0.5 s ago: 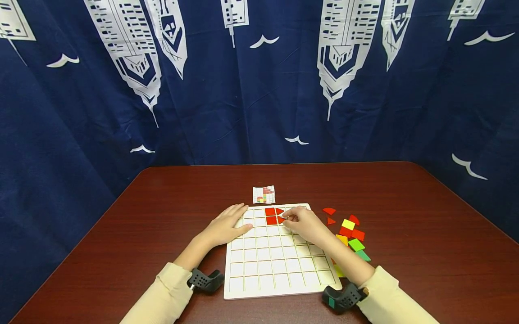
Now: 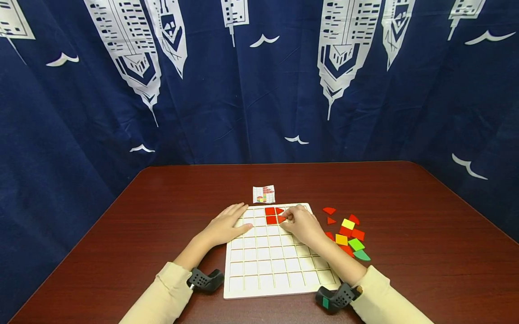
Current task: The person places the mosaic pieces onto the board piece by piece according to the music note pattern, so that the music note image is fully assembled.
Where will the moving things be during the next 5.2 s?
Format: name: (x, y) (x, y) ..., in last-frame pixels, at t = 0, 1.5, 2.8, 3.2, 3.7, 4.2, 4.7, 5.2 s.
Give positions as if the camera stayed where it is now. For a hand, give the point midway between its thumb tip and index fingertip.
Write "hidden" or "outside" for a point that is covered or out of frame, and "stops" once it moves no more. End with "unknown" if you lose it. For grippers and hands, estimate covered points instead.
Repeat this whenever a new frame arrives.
small red triangle tile: (281, 220) (291, 218) stops
red square tile: (345, 231) (345, 231) (349, 231) (350, 231) (349, 229) (322, 211) (287, 213) (283, 219)
right hand: (287, 223) (298, 214) (354, 233) (356, 235) (354, 232) (327, 209) (293, 210) (290, 217)

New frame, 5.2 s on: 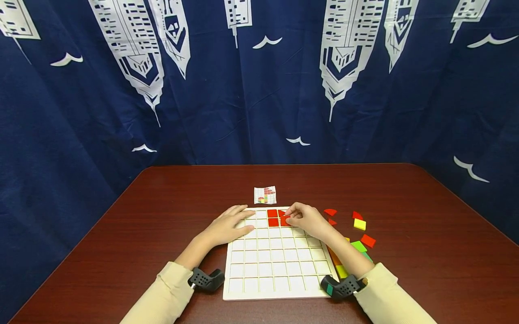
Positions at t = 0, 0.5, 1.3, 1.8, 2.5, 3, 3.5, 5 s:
red square tile: (329, 238) (329, 238) (329, 238) (329, 238) (329, 237) (329, 237) (329, 232) (275, 228)
right hand: (291, 219) (289, 221) (324, 219) (335, 240) (333, 239) (335, 239) (333, 232) (279, 231)

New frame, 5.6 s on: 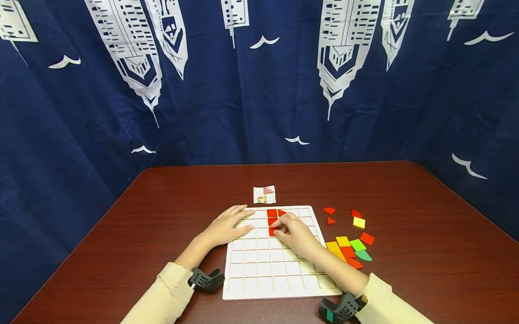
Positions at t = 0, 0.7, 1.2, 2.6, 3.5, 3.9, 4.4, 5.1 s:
red square tile: (348, 252) (348, 252) (348, 252) (347, 251) (349, 251) (349, 252) (339, 234) (304, 235)
right hand: (279, 231) (324, 227) (353, 245) (351, 251) (354, 251) (354, 252) (344, 232) (309, 234)

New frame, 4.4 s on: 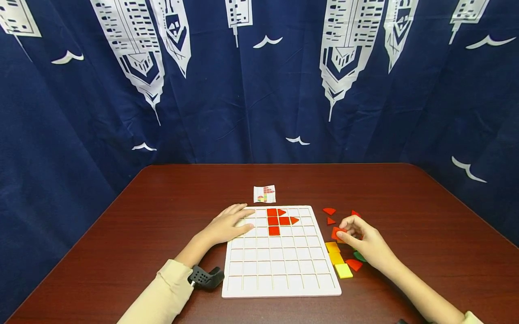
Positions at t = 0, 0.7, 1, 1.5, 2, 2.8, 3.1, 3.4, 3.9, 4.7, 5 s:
red square tile: (338, 234) (304, 235) (289, 232) stops
right hand: (343, 232) (309, 234) (296, 231) (291, 226) (290, 229) (300, 229) (319, 226) (345, 225) (371, 234) (375, 241) (373, 243)

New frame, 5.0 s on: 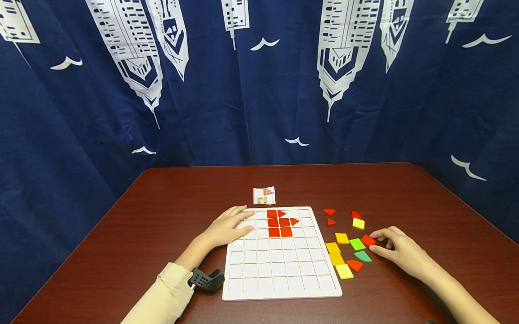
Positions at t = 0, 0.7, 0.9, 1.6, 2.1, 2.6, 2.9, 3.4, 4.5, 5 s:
red square tile: (368, 240) (369, 240) (368, 241) (368, 236) (340, 233) (302, 229) (298, 229) stops
right hand: (374, 243) (376, 243) (375, 241) (373, 234) (345, 232) (307, 228) (302, 227) (302, 231) (332, 221) (331, 221)

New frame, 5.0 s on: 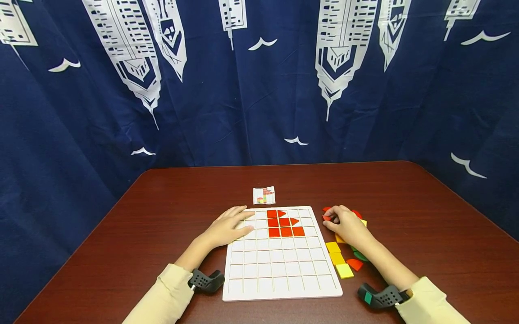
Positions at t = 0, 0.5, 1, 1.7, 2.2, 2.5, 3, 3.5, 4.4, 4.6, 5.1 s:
small red triangle tile: (327, 218) (314, 215) (307, 229) (307, 230) (307, 231) (308, 231) (308, 231) (308, 231) (308, 231) (308, 231) hidden
orange-yellow square tile: (340, 239) hidden hidden hidden hidden hidden hidden (342, 236) (327, 224) (315, 226) (283, 232)
right hand: (331, 220) (318, 218) (312, 230) (314, 231) (316, 232) (319, 232) (332, 241) (343, 240) (327, 227) (314, 227) (283, 235)

